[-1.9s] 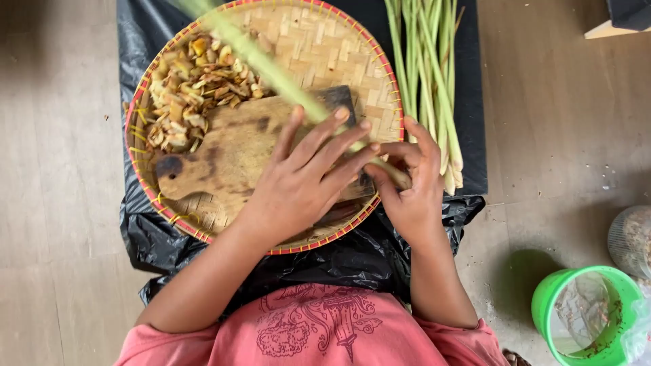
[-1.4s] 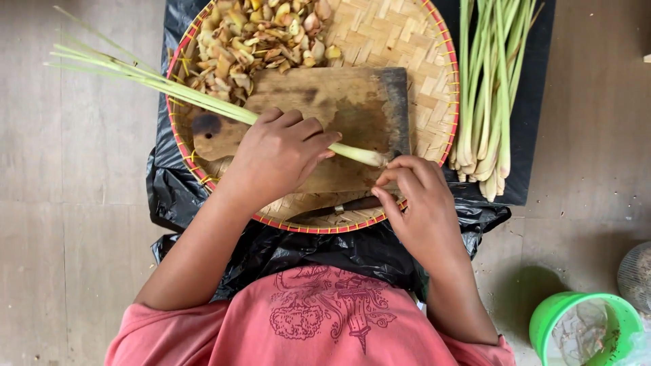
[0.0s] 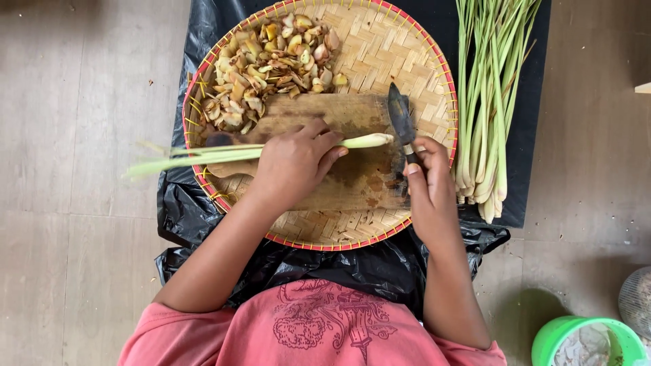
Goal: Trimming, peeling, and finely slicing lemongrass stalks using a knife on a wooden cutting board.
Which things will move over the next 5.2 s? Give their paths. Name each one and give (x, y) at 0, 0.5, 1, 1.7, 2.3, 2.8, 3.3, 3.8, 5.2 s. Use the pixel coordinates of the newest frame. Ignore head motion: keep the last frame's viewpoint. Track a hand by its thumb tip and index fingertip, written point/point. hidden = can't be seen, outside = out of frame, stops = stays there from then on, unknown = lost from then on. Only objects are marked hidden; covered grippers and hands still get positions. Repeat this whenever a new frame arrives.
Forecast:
lemongrass stalk: (258, 151) (253, 146) (263, 147) (269, 156) (272, 164) (270, 160) (258, 165) (251, 182) (248, 184)
small knife: (407, 144) (410, 149) (393, 161) (387, 170) (392, 169) (388, 168) (383, 159) (370, 152) (369, 152)
left hand: (340, 152)/(336, 140) (344, 149)/(346, 138) (347, 153)/(354, 140) (377, 163)/(374, 148) (381, 166)/(382, 148) (377, 162)/(377, 145) (371, 155)/(366, 148) (363, 152)/(355, 141) (362, 151)/(354, 144)
right hand: (418, 165)/(417, 145) (405, 168)/(411, 147) (396, 172)/(405, 132) (389, 182)/(399, 141) (392, 178)/(395, 148) (388, 181)/(395, 147) (382, 164)/(394, 125) (370, 170)/(374, 151) (369, 170)/(368, 160)

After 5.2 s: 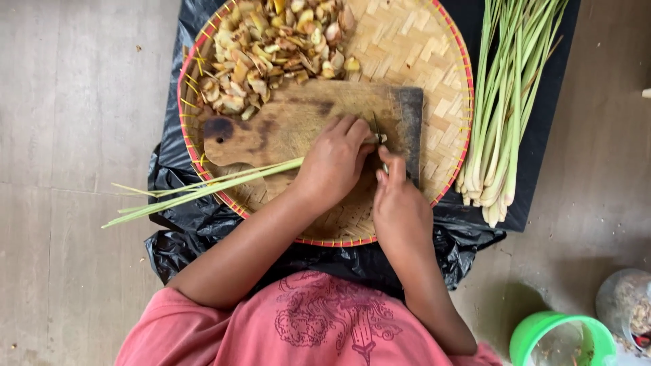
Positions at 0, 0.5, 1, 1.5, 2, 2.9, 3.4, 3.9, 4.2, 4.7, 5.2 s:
lemongrass stalk: (249, 177) (247, 176) (250, 122) (362, 92) (374, 90) (363, 82) (405, 90) (434, 112) (443, 122) (501, 130) (501, 107)
small knife: (382, 155) (394, 179) (405, 176) (412, 161) (406, 151) (414, 149) (436, 152) (436, 142) (438, 145) (498, 152) (511, 127)
thin lemongrass outer sheath: hidden hidden hidden hidden hidden hidden hidden (396, 116) (374, 123) (359, 118) (365, 125)
left hand: (371, 149)/(365, 141) (371, 149)/(368, 135) (381, 199)/(391, 193) (384, 215)/(406, 228) (362, 205)/(376, 227) (345, 136)/(365, 119) (366, 158)/(379, 138) (367, 150)/(374, 146) (360, 141)/(374, 140) (347, 128)/(366, 128) (346, 156)/(363, 133)
right hand: (381, 173)/(379, 160) (397, 201)/(396, 186) (413, 192)/(414, 162) (391, 169)/(389, 158) (382, 162)/(383, 155) (398, 157)/(403, 154) (404, 155)/(407, 136) (402, 145)/(405, 140) (415, 143)/(417, 136) (479, 143)/(481, 135) (489, 119)/(490, 108)

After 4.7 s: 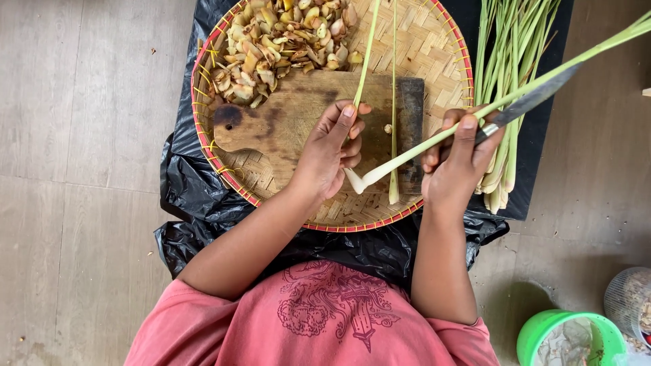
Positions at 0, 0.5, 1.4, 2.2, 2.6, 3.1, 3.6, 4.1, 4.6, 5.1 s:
lemongrass stalk: (495, 106) (495, 84) (360, 73) (267, 150) (277, 146) (277, 148) (277, 149) (279, 145) (274, 147) (271, 146)
small knife: (492, 127) (504, 103) (415, 100) (423, 147) (442, 154) (396, 172) (394, 171) (398, 160) (396, 163) (394, 157)
thin lemongrass outer sheath: (360, 89) (366, 99) (397, 101) stops
left hand: (350, 108)/(367, 108) (348, 137)/(365, 116) (369, 163)/(371, 126) (400, 171)/(408, 140) (392, 155)/(394, 137) (385, 155)/(384, 142) (387, 155)/(388, 142) (392, 149)/(389, 136) (390, 149)/(385, 136) (384, 145)/(379, 138)
right hand: (475, 119)/(476, 112) (483, 96)/(484, 87) (391, 111)/(393, 88) (392, 160)/(394, 149) (434, 159)/(415, 143) (404, 181)/(408, 141) (399, 178)/(401, 143) (403, 168)/(401, 136) (400, 172)/(402, 137) (400, 164)/(398, 135)

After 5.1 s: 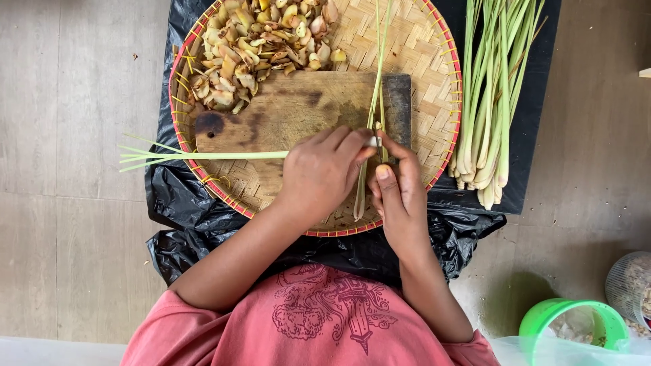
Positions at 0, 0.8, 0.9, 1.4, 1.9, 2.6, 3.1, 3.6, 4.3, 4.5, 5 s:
lemongrass stalk: (252, 156) (215, 153) (217, 154) (219, 170) (214, 165) (219, 174) (241, 150) (293, 116) (429, 93) (414, 98) (421, 118)
small knife: (380, 161) (377, 179) (375, 174) (364, 172) (357, 150) (358, 154) (376, 159) (385, 158) (429, 122) (417, 124) (445, 128)
left hand: (370, 148)/(365, 141) (340, 144)/(346, 132) (342, 145)/(348, 134) (339, 145)/(350, 135) (341, 143)/(343, 141) (342, 140)/(342, 133) (364, 148)/(365, 137) (385, 247)/(385, 231) (369, 245)/(380, 210) (354, 170)/(357, 132) (337, 155)/(344, 141)
right hand: (386, 168)/(384, 137) (380, 194)/(378, 153) (377, 184)/(376, 146) (363, 186)/(362, 149) (363, 182)/(358, 150) (363, 178)/(360, 148) (375, 170)/(375, 139) (388, 173)/(393, 126) (407, 118)/(403, 102) (393, 119)/(391, 105) (417, 118)/(419, 108)

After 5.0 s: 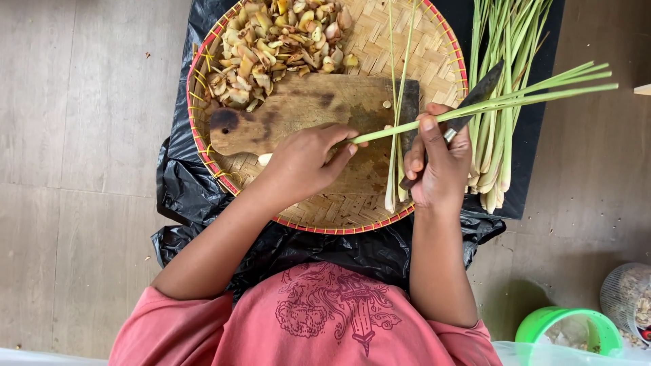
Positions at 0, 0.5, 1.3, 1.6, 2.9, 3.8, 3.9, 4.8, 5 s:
lemongrass stalk: (432, 120) (418, 128) (402, 124) (366, 80) (350, 69) (342, 33) (330, 27) (399, 94) (401, 126)
small knife: (454, 130) (452, 141) (448, 130) (444, 125) (376, 178) (400, 171) (399, 171) (418, 154) (421, 154)
thin lemongrass outer sheath: hidden hidden hidden (408, 128) (373, 89) (457, 108) (451, 88) (423, 105) (423, 105)
left hand: (351, 152)/(357, 139) (368, 138)/(376, 133) (365, 135)/(378, 138) (344, 98)/(360, 102) (349, 71)/(366, 56) (333, 60)/(346, 29) (326, 56)/(338, 23) (343, 120)/(357, 124) (353, 135)/(364, 137)
right hand: (427, 120)/(430, 110) (420, 130)/(429, 118) (417, 122)/(428, 103) (418, 120)/(427, 102) (346, 184)/(353, 170) (377, 166)/(378, 160) (378, 169)/(376, 161) (433, 154)/(423, 124) (427, 149)/(425, 107)

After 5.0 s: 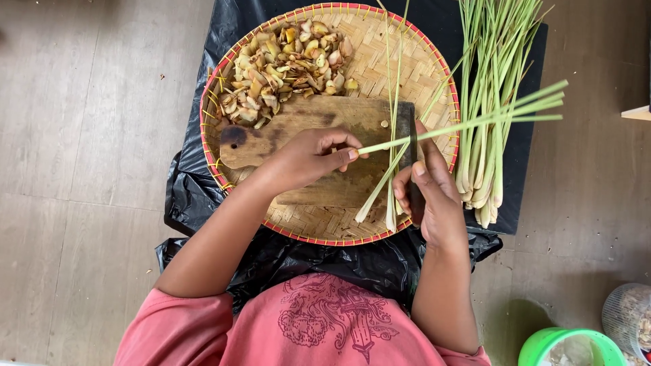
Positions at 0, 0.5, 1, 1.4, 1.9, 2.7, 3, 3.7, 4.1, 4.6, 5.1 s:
lemongrass stalk: (397, 142) (384, 147) (379, 152) (374, 147) (376, 151) (376, 143) (372, 145) (301, 150) (291, 156) (312, 141) (302, 149)
small knife: (415, 168) (390, 169) (388, 169) (384, 162) (384, 162) (384, 162) (382, 159) (384, 165) (375, 188) (346, 159) (348, 194)
green leafy lemongrass top: hidden hidden hidden hidden hidden hidden hidden (440, 152) (414, 140) (414, 140) (418, 150)
left hand: (352, 150)/(362, 153) (377, 151)/(378, 146) (376, 155)/(376, 150) (367, 150)/(371, 145) (371, 153)/(373, 150) (369, 145)/(366, 147) (364, 149)/(361, 150) (361, 144)/(363, 136) (333, 135)/(359, 106) (313, 129)/(331, 92) (373, 146)/(368, 132)
right hand: (420, 163)/(418, 126) (389, 168)/(389, 138) (390, 166)/(387, 147) (383, 158)/(380, 137) (385, 160)/(382, 142) (384, 162)/(385, 141) (385, 158)/(382, 147) (388, 154)/(384, 158) (382, 181)/(363, 163) (346, 175)/(347, 139) (407, 148)/(417, 172)

